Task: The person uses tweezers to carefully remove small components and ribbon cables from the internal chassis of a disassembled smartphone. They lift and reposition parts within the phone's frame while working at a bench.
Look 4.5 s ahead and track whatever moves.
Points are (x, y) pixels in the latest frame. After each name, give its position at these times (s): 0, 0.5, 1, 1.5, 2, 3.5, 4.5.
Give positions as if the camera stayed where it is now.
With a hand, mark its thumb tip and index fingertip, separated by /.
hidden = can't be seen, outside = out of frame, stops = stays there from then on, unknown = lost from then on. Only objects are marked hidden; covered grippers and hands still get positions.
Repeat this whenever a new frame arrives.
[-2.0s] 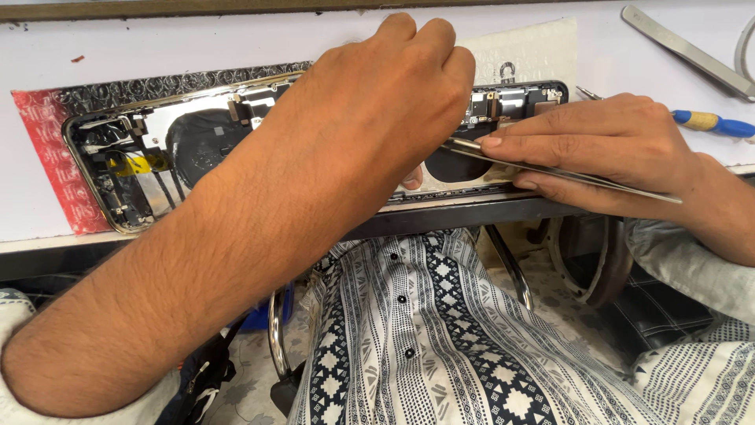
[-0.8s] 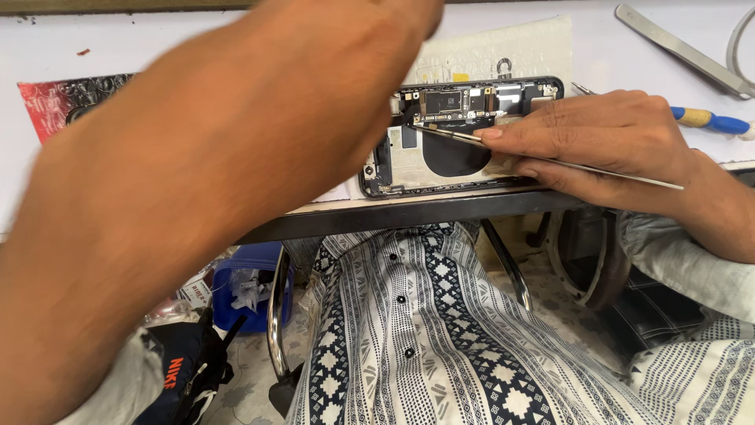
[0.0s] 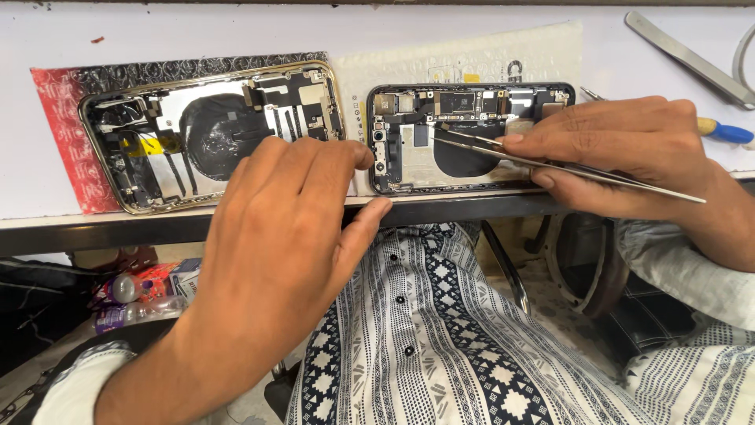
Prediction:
perforated steel tweezers: (566, 168) (510, 210) (444, 197) (444, 197) (444, 196) (444, 179) (450, 185)
left hand: (383, 211)/(356, 155) (381, 215)/(349, 185) (381, 212)/(346, 182) (365, 189)/(350, 170) (366, 184)/(359, 153) (371, 182)/(362, 164) (373, 192)/(359, 156)
right hand: (539, 172)/(519, 143) (497, 218)/(475, 189) (478, 216)/(459, 203) (482, 219)/(463, 204) (483, 220)/(464, 202) (488, 199)/(455, 189) (490, 202)/(462, 193)

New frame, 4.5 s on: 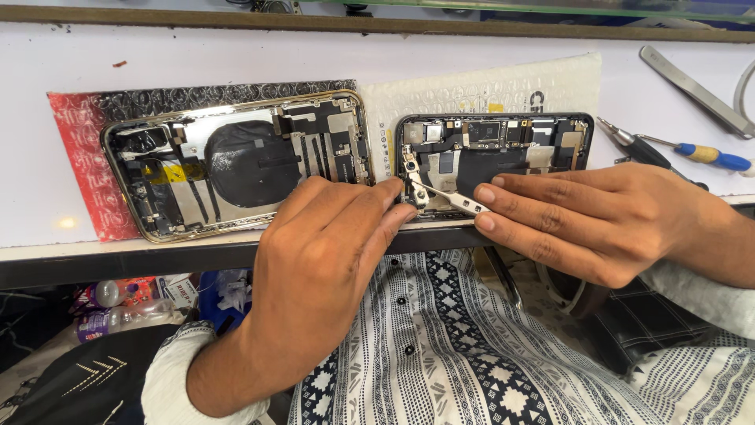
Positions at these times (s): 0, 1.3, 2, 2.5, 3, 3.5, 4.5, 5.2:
perforated steel tweezers: (472, 208) (486, 215) (539, 172) (589, 194) (516, 165) (500, 169) (510, 171) (508, 176)
black ribbon cable: (445, 144) (445, 144) hidden hidden hidden (457, 123) stops
left hand: (405, 218)/(393, 184) (401, 221)/(388, 189) (464, 191)/(452, 117) (461, 139)/(462, 118) (452, 155)/(446, 128) (449, 139)/(448, 114) (444, 131)/(449, 109) (444, 131)/(450, 109)
right hand: (510, 225)/(485, 217) (528, 229)/(496, 224) (563, 188)/(553, 170) (562, 189)/(556, 146) (543, 190)/(527, 165) (530, 199)/(515, 180) (536, 207)/(521, 178) (535, 215)/(524, 188)

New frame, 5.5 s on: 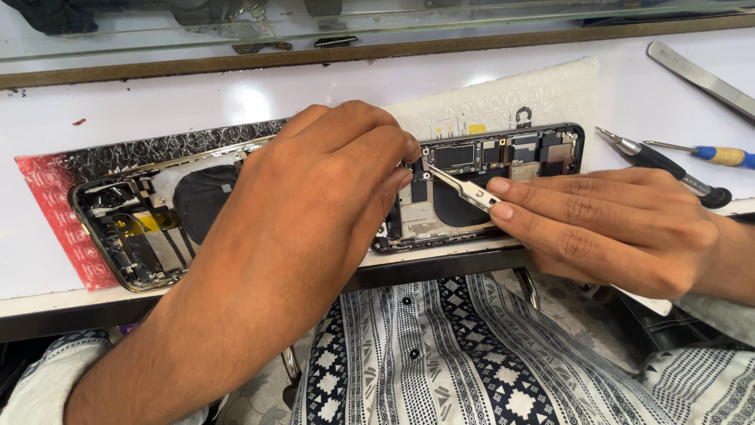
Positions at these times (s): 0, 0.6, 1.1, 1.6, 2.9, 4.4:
perforated steel tweezers: (488, 203) (489, 208) (543, 242) (543, 240) (480, 211) (545, 242)
black ribbon cable: (415, 166) (417, 166) (390, 162) (391, 159) (389, 155) (428, 173)
left hand: (406, 181)/(408, 160) (407, 179)/(409, 154) (402, 171)/(401, 154) (403, 172)/(402, 155) (402, 167)/(401, 153) (429, 189)/(421, 160)
right hand: (516, 235)/(502, 216) (514, 236)/(502, 216) (512, 230)/(496, 209) (507, 230)/(500, 204) (506, 249)/(490, 226) (523, 228)/(514, 222)

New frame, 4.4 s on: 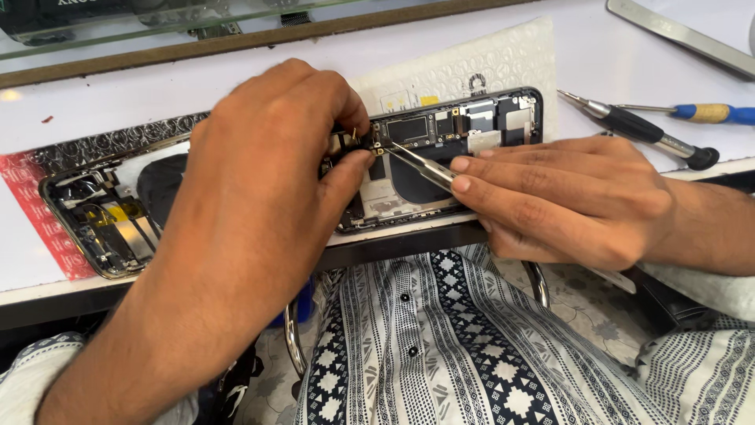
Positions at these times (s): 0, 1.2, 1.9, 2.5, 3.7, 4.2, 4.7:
perforated steel tweezers: (495, 207) (441, 209) (456, 251) (452, 255) (547, 245) (511, 245) (477, 261)
black ribbon cable: (357, 141) (381, 145) (386, 150) (380, 152) (380, 143) (371, 139) (374, 145)
left hand: (363, 157)/(346, 126) (375, 152)/(359, 132) (382, 165)/(365, 139) (378, 167)/(356, 139) (378, 163)/(361, 136) (368, 162)/(352, 127) (369, 166)/(358, 137)
right hand: (475, 195)/(462, 188) (471, 246)/(454, 222) (447, 241)/(438, 229) (444, 244)/(433, 228) (547, 245)/(541, 199) (477, 238)/(485, 212) (439, 246)/(451, 224)

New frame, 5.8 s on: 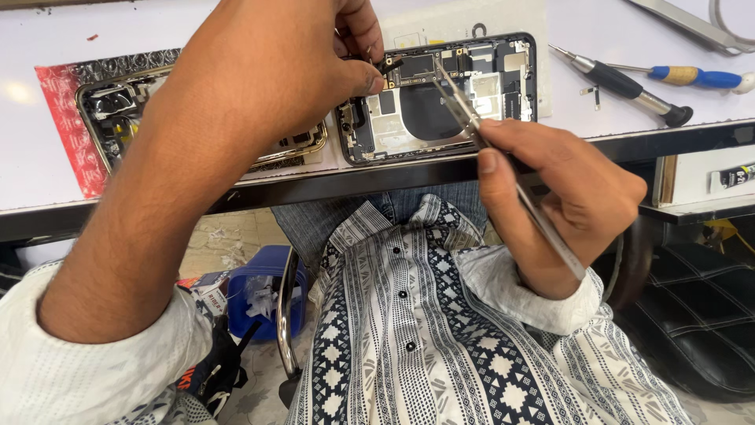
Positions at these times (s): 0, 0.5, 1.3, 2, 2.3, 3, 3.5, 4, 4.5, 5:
perforated steel tweezers: (507, 171) (479, 173) (477, 173) (481, 167) (486, 166) (491, 159) (485, 165) (455, 175) (444, 175) (457, 174)
black ribbon cable: (387, 66) (383, 71) (382, 72) (380, 72) (376, 70) (389, 75) (375, 88) stops
left hand: (375, 81)/(361, 54) (371, 76)/(364, 55) (387, 90)/(378, 36) (381, 76)/(372, 39) (379, 79)/(375, 40) (390, 91)/(382, 40) (343, 166)/(304, 133) (348, 161)/(317, 147) (335, 165)/(301, 143) (322, 118)/(302, 83)
right hand: (482, 144)/(495, 117) (458, 159)/(469, 129) (459, 161)/(467, 136) (461, 163)/(464, 135) (465, 152)/(463, 127) (463, 139)/(458, 113) (461, 148)/(456, 122) (433, 151)/(431, 124) (427, 145)/(428, 121) (436, 147)/(435, 122)

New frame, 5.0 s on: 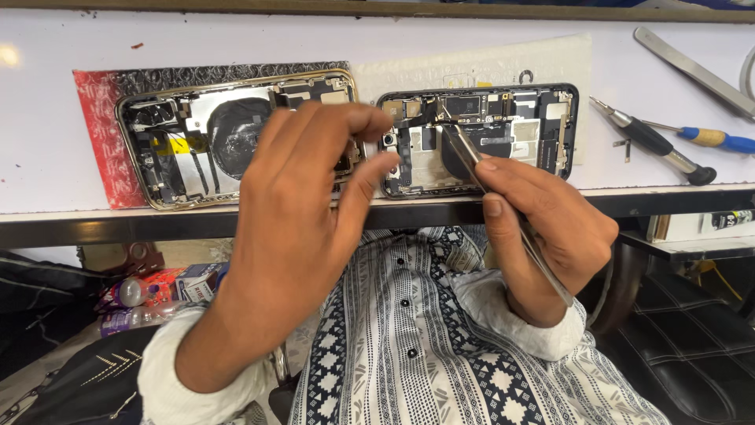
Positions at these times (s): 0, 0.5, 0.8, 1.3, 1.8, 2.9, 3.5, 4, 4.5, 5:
perforated steel tweezers: (507, 213) (505, 211) (499, 208) (489, 205) (487, 207) (503, 208) (503, 212) (500, 212) stops
black ribbon cable: (422, 116) (426, 115) (420, 126) (417, 125) (415, 122) (410, 125) (418, 124) (418, 121) hidden hidden
left hand: (393, 154)/(381, 121) (386, 126)/(452, 73) (387, 111)/(443, 84) (391, 108)/(434, 74) (458, 124)/(433, 73) (430, 124)/(428, 75) (425, 118)/(431, 69) (419, 115)/(431, 68) (412, 132)/(419, 92) (421, 126)/(428, 78)
right hand: (488, 185)/(491, 162) (489, 188)/(493, 162) (482, 188)/(487, 161) (471, 194)/(476, 177) (469, 194)/(474, 175) (479, 197)/(487, 177) (480, 201)/(490, 181) (474, 199)/(485, 180) (469, 201)/(478, 180) (470, 195)/(480, 176)

